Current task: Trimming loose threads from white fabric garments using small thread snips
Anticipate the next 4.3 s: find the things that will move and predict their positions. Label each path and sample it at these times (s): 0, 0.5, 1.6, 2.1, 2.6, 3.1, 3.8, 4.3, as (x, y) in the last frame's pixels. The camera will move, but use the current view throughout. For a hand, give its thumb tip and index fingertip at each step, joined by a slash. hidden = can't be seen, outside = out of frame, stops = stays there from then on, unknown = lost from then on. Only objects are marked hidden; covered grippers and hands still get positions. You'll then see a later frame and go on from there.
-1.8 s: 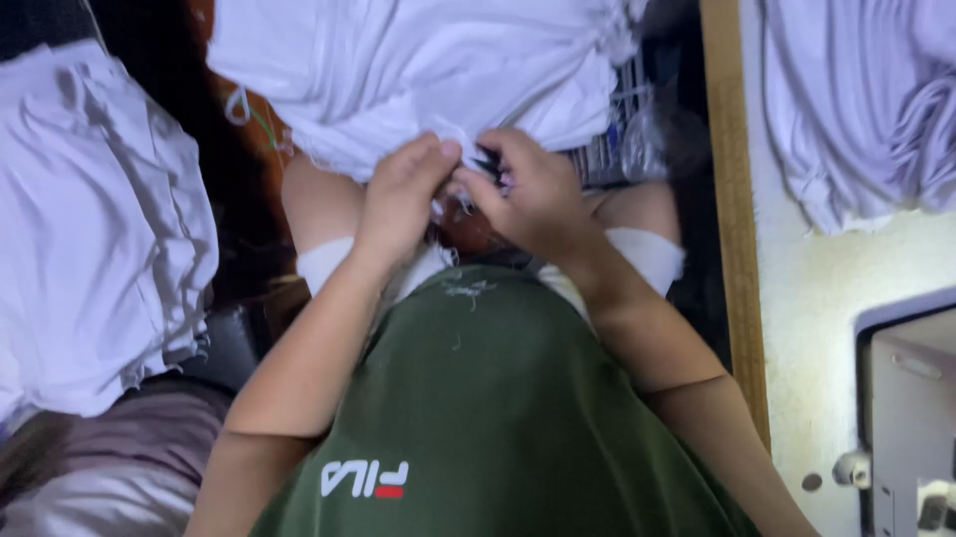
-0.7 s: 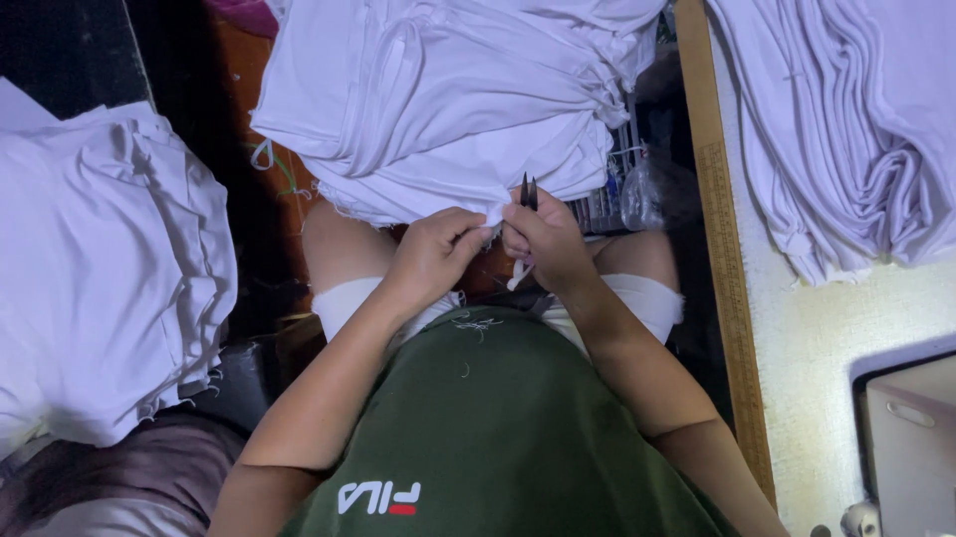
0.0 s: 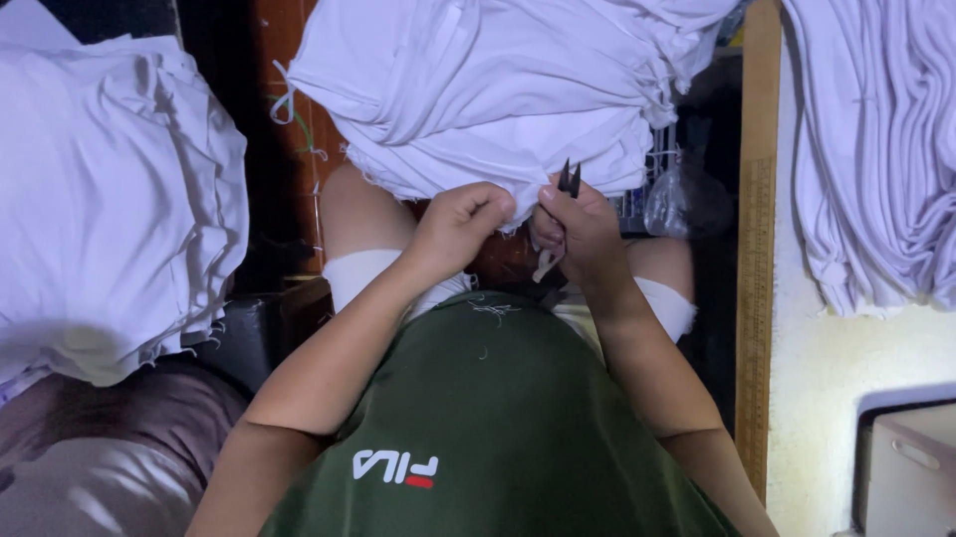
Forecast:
small thread snips: (566, 191) (572, 189) (554, 239) (590, 193) (597, 197) (585, 214) (553, 219) (531, 210)
white fabric garment: (505, 157) (507, 159) (524, 152) (514, 159) (511, 160) (516, 156) (496, 105) (489, 100)
white fabric garment: hidden hidden hidden hidden hidden hidden (517, 175) (497, 167)
left hand: (507, 201)/(516, 211) (523, 206)/(530, 202) (527, 204)/(531, 213) (504, 212)/(508, 214) (534, 244)/(526, 252) (557, 214)/(559, 211) (422, 66)/(424, 78) (458, 208)/(468, 209)
right hand: (543, 184)/(540, 197) (549, 183)/(541, 195) (550, 214)/(538, 238) (566, 186)/(558, 192) (576, 190)/(564, 201) (563, 210)/(551, 223) (531, 215)/(537, 217) (516, 207)/(522, 211)

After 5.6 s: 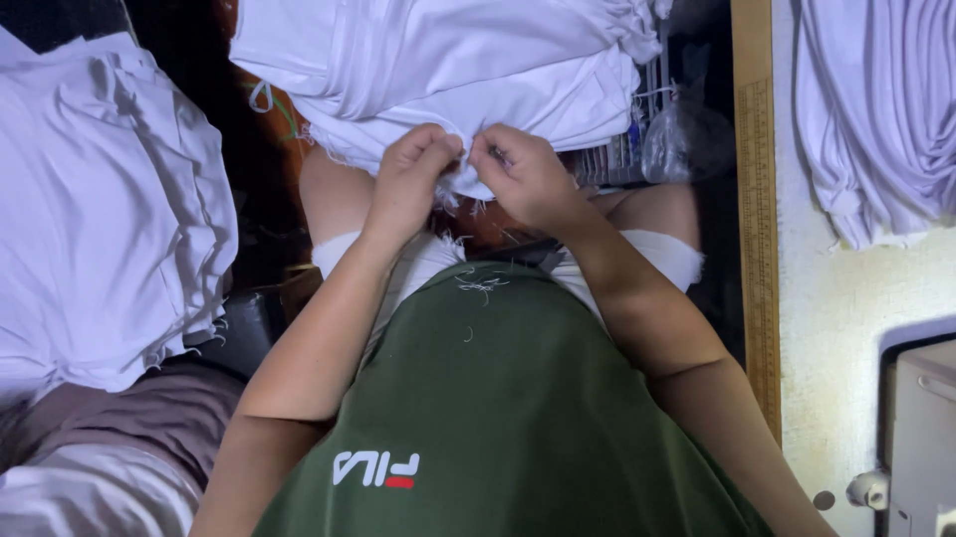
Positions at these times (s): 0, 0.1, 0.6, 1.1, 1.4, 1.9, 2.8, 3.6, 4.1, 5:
small thread snips: (499, 155) (501, 147) (503, 122) (528, 102) (487, 168) (520, 166) (501, 168) (497, 217) (497, 165) (514, 136)
left hand: (452, 141)/(458, 155) (462, 154)/(470, 162) (444, 155)/(442, 154) (453, 132)/(439, 163) (458, 152)/(461, 166) (450, 140)/(462, 149) (455, 147)/(470, 151) (442, 136)/(456, 147) (445, 136)/(454, 151) (477, 162)/(487, 134)
right hand: (481, 152)/(473, 156) (481, 143)/(471, 150) (476, 127)/(471, 125) (501, 88)/(490, 90) (460, 173)/(488, 155) (487, 159)/(484, 170) (489, 168)/(490, 158) (479, 235)/(482, 211) (482, 171)/(491, 148) (495, 143)/(497, 158)

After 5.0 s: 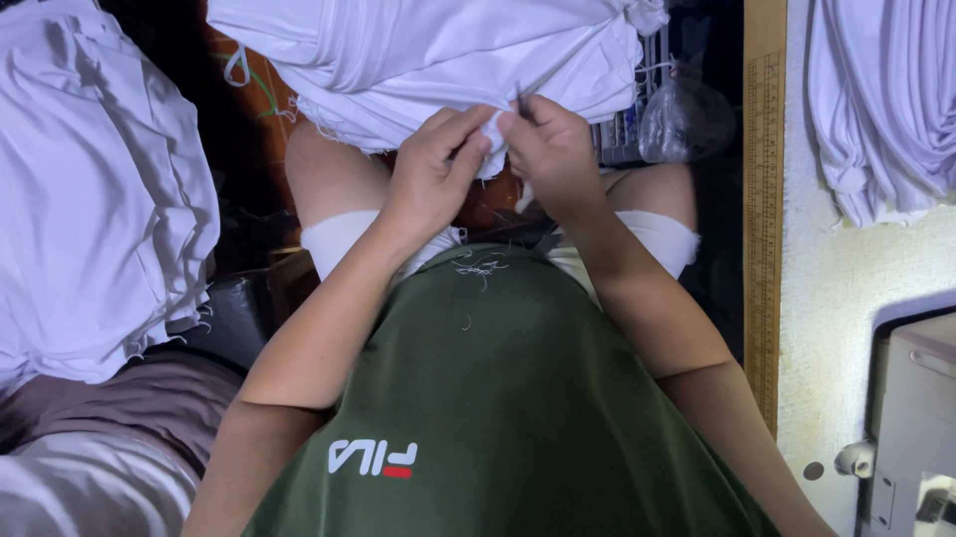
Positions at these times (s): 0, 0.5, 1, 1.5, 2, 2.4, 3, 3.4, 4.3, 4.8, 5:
small thread snips: (523, 110) (538, 119) (529, 175) (557, 141) (553, 116) (559, 116) (486, 148) (506, 116) (535, 157) (508, 150) (520, 150)
white fabric garment: (471, 87) (475, 92) (485, 87) (480, 92) (472, 96) (471, 101) (441, 39) (437, 25) stops
left hand: (485, 138)/(494, 108) (487, 141)/(496, 144) (490, 126)/(500, 129) (492, 141)/(495, 159) (511, 174)/(475, 135) (503, 251)/(453, 265) outside/(360, 48) (490, 153)/(493, 164) (462, 105)/(463, 135) (461, 85)/(460, 110) (464, 83)/(465, 116)
right hand: (502, 118)/(505, 134) (516, 119)/(517, 133) (527, 144)/(503, 167) (521, 142)/(535, 142) (526, 122)/(527, 129) (533, 121)/(537, 128) (492, 158)/(502, 153) (487, 122)/(496, 131) (505, 149)/(509, 163) (500, 148)/(504, 141) (499, 146)/(507, 152)

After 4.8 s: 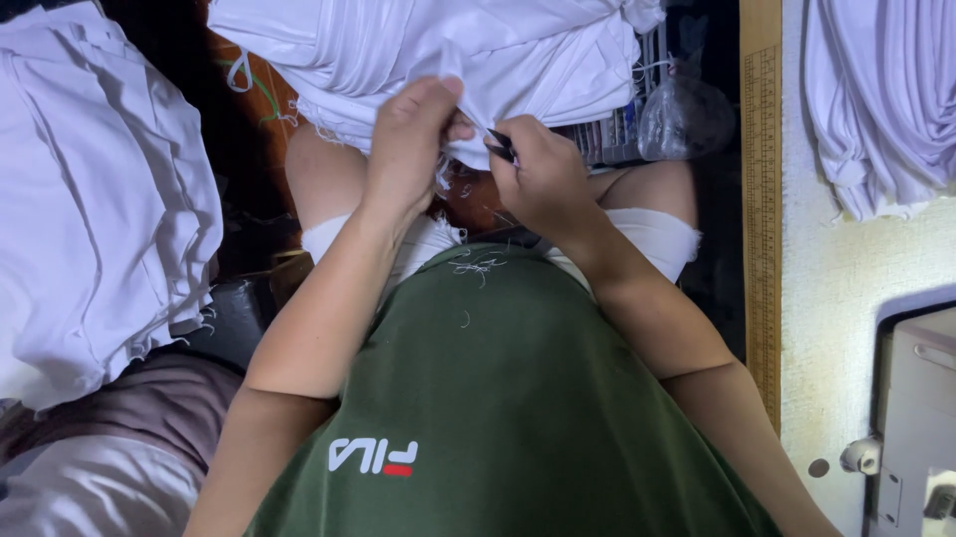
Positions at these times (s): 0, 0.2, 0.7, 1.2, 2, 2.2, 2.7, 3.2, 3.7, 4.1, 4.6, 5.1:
small thread snips: (505, 148) (517, 148) (512, 159) (531, 146) (508, 221) (509, 148) (532, 173) (514, 140) (510, 141) (519, 189) (502, 132) (548, 116)
left hand: (457, 84)/(457, 109) (459, 81)/(461, 114) (465, 96)/(463, 128) (444, 88)/(441, 116) (444, 87)/(444, 116) (453, 91)/(452, 121) (434, 76)/(444, 103) (444, 79)/(437, 108) (440, 83)/(440, 110) (441, 82)/(441, 112) (477, 106)/(491, 127) (527, 163)/(492, 120)
right hand: (497, 146)/(501, 139) (496, 143)/(504, 149) (512, 159)/(525, 172) (520, 161)/(523, 127) (501, 229)/(508, 214) (473, 160)/(488, 110) (509, 181)/(502, 159) (501, 148)/(504, 138) (500, 152)/(504, 127) (493, 197)/(497, 192) (501, 136)/(494, 126) (515, 114)/(518, 132)

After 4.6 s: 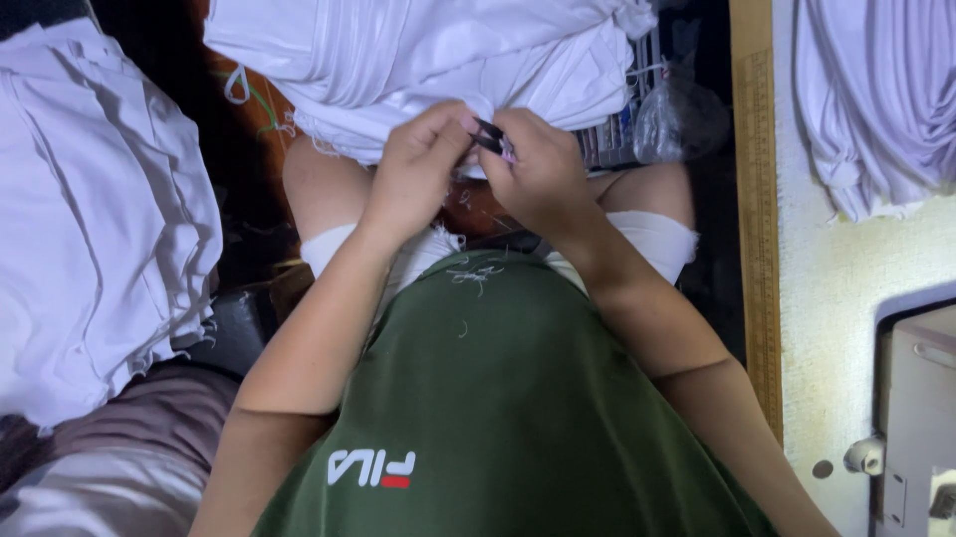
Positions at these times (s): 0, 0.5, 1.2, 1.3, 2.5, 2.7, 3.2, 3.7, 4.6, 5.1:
small thread snips: (494, 142) (540, 124) (547, 135) (545, 136) (546, 136) (550, 138) (515, 183) (561, 129) (564, 136) (566, 135)
left hand: (468, 117)/(483, 137) (520, 172)/(484, 130) (478, 131)/(490, 134) (519, 169)/(494, 117) (481, 141)/(490, 152) (479, 138)/(488, 149) (485, 155)/(488, 174) (487, 173)/(489, 190) (484, 263)/(463, 279) (499, 173)/(497, 178)
right hand: (494, 145)/(487, 136) (508, 123)/(510, 140) (521, 132)/(520, 145) (519, 133)/(519, 150) (519, 138)/(510, 152) (523, 127)/(524, 170) (517, 167)/(492, 189) (528, 130)/(526, 140) (527, 146)/(536, 130) (532, 149)/(545, 124)

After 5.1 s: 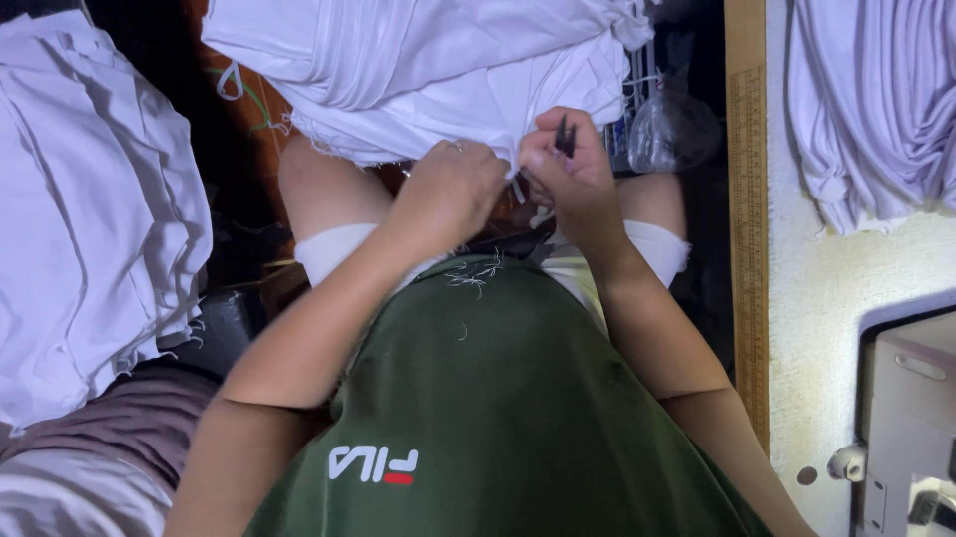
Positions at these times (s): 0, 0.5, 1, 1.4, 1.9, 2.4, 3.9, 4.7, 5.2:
small thread snips: (565, 143) (486, 156) (522, 117) (514, 156) (544, 168) (524, 200) (527, 156) (519, 216) (514, 156)
white fabric garment: (471, 107) (447, 37) (430, 38) stops
left hand: (496, 178)/(494, 183) (390, 14)/(379, 31) (477, 140)/(448, 170) (467, 143)/(475, 161) (468, 134)/(476, 152) (462, 125)/(471, 149) (460, 126)/(470, 146) (463, 126)/(470, 146) (473, 131)/(481, 149)
right hand: (531, 156)/(543, 131) (476, 165)/(489, 150) (491, 110)/(482, 115) (485, 161)/(492, 133) (513, 153)/(514, 151) (489, 202)/(498, 204) (506, 163)/(513, 132) (494, 214)/(500, 210) (505, 161)/(509, 141)

